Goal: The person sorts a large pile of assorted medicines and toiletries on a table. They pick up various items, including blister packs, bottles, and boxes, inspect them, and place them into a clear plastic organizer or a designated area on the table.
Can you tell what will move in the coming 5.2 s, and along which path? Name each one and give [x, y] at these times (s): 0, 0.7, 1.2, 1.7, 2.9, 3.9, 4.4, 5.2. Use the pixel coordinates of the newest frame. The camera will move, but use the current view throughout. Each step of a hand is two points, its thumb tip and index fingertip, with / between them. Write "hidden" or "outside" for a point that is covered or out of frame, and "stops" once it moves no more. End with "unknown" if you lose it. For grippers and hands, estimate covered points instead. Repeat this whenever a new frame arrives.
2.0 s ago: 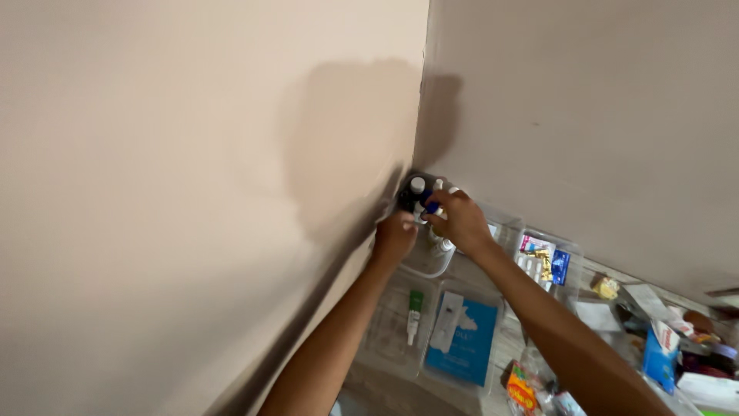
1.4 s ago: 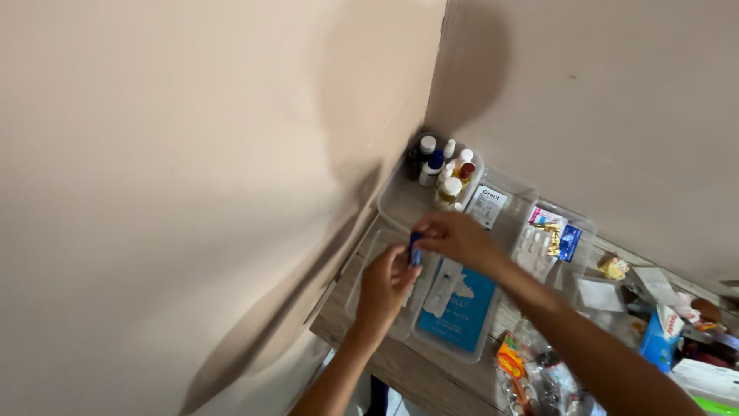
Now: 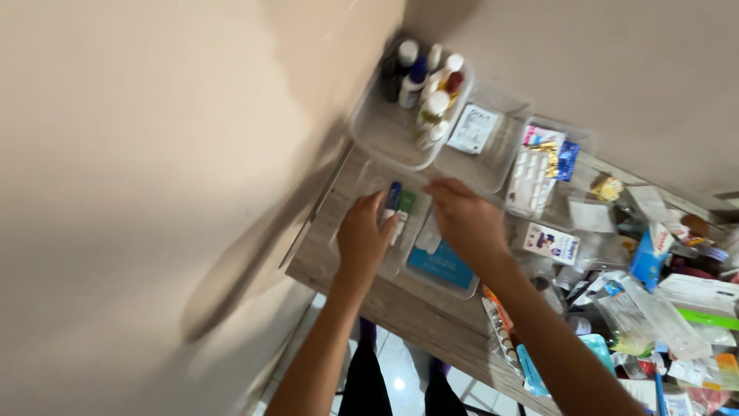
blue lip balm stick: [393, 200] [405, 212] stops
white and purple Tempra medicine box: [551, 244] [529, 251] [559, 266] outside outside outside outside outside
left hand: [395, 216]/[381, 190] [511, 258]/[510, 229] [545, 284]/[547, 242] outside outside outside outside outside
right hand: [438, 201]/[427, 190] [539, 274]/[561, 243] [572, 288]/[586, 251] outside outside outside outside outside

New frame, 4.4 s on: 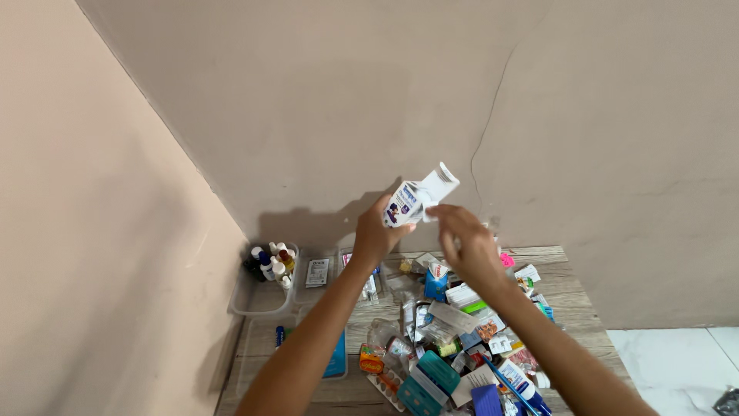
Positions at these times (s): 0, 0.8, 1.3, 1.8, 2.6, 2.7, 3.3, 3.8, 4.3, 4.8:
white and purple Tempra medicine box: [406, 203] [427, 215] [418, 221] [397, 228] [406, 303] [404, 286] [424, 258] stops
small Tempra bottle with white cap: hidden hidden hidden [449, 220] [427, 228] [426, 227] [373, 214] [259, 240] [245, 269] [267, 287]
left hand: [414, 228]/[402, 201] [402, 227]/[416, 194] [395, 227]/[413, 205] [388, 251]/[377, 228] [406, 322]/[382, 313] [408, 301]/[384, 296] [364, 228]/[374, 232] [248, 257]/[262, 257] [257, 285]/[250, 273] [273, 292]/[280, 286]
right hand: [441, 229]/[429, 206] [442, 231]/[437, 226] [434, 236]/[426, 233] [461, 225]/[452, 216] [435, 223]/[425, 216] [434, 223]/[423, 214] [380, 212]/[373, 194] [270, 237]/[258, 216] [245, 268]/[241, 255] [252, 285]/[253, 270]

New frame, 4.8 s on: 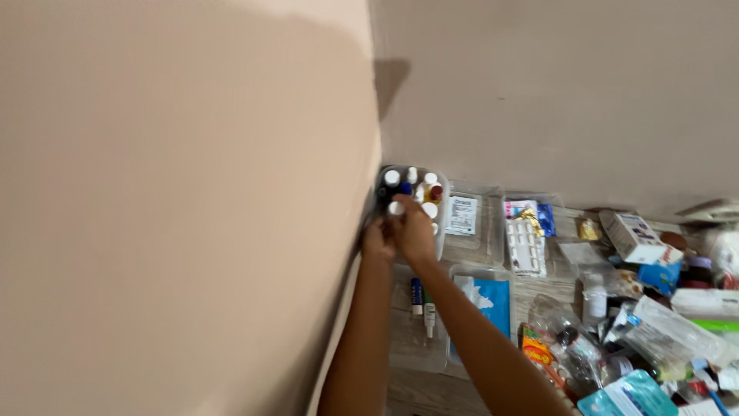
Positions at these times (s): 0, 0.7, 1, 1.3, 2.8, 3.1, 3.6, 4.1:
small Tempra bottle with white cap: [395, 215] [372, 210] [381, 210] [394, 215] stops
clear plastic bag: [566, 335] [566, 335] [566, 335] [566, 335] [581, 311] [617, 307] [639, 323] [647, 325]
brown bottle with red and white label and gold cap: hidden [566, 354] [566, 354] hidden [579, 296] [605, 288] [629, 302] [643, 308]
left hand: [382, 214]/[390, 208] [375, 202]/[385, 202] [383, 213]/[380, 211] [527, 260]/[523, 249] [570, 300]/[542, 264] [593, 298]/[571, 266] [588, 299]/[568, 274] [603, 286]/[588, 284]
right hand: [392, 216]/[396, 197] [380, 210]/[380, 202] [436, 240]/[428, 222] [561, 297]/[552, 286] [622, 296]/[613, 292] [633, 292]/[626, 283] [663, 326]/[652, 302] [665, 323]/[649, 312]

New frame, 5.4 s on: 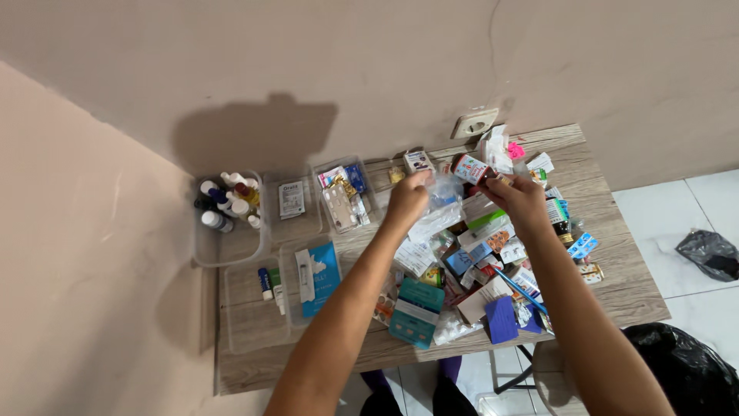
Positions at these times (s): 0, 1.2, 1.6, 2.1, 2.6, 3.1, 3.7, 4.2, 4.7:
clear plastic bag: [436, 203] [426, 186] [400, 211] [380, 280] stops
brown bottle with red and white label and gold cap: [475, 171] [458, 171] [463, 174] [431, 198] [428, 201] [412, 184] [379, 179] [259, 197] [238, 215]
left hand: [421, 187]/[428, 171] [422, 184]/[422, 163] [407, 188]/[402, 185] [422, 218]/[411, 176] [429, 217]/[415, 203] [416, 205]/[406, 184] [394, 196]/[378, 173] [277, 211]/[260, 195] [262, 221]/[249, 218]
right hand: [494, 181]/[489, 180] [471, 182]/[472, 181] [478, 184]/[478, 180] [452, 201]/[451, 199] [443, 195]/[435, 189] [477, 190]/[465, 178] [390, 163]/[394, 156] [254, 188]/[254, 178] [236, 214]/[230, 203]

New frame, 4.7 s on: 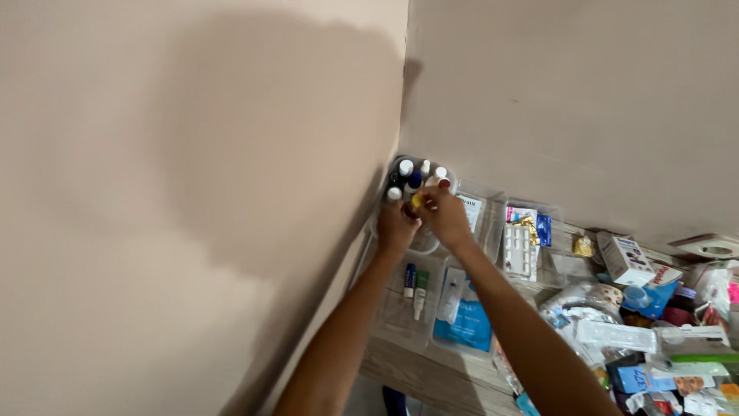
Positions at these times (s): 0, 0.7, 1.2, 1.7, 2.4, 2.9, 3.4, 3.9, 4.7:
red and orange sachet: hidden hidden hidden hidden [683, 332] [685, 295] outside hidden hidden
left hand: [421, 221]/[411, 210] [401, 196]/[411, 196] [561, 249]/[555, 228] [691, 304]/[691, 284] [682, 336]/[662, 310] [671, 284]/[665, 276] outside [738, 402]/outside outside
right hand: [418, 207]/[418, 193] [425, 220]/[419, 190] [629, 284]/[626, 273] outside outside outside outside outside outside

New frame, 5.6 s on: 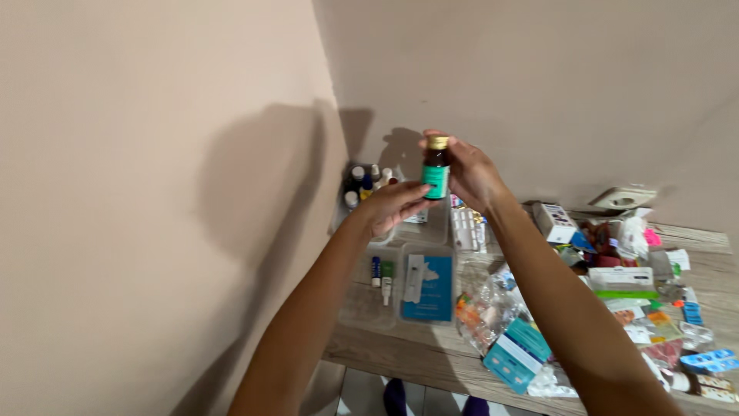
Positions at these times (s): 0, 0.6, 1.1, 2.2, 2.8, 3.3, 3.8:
brown bottle with green and white label and gold cap: [435, 170] [363, 209] [354, 216] [363, 223] stops
left hand: [424, 187]/[430, 187] [356, 206]/[365, 203] [340, 201]/[352, 202] [541, 304]/[558, 264] [546, 338]/[561, 310] [515, 316]/[528, 295] [520, 314]/[535, 293]
right hand: [451, 138]/[429, 134] [357, 199]/[357, 191] [356, 204]/[355, 200] [619, 334]/[633, 307] [622, 360]/[624, 331] [554, 356]/[552, 331] [541, 343]/[545, 320]

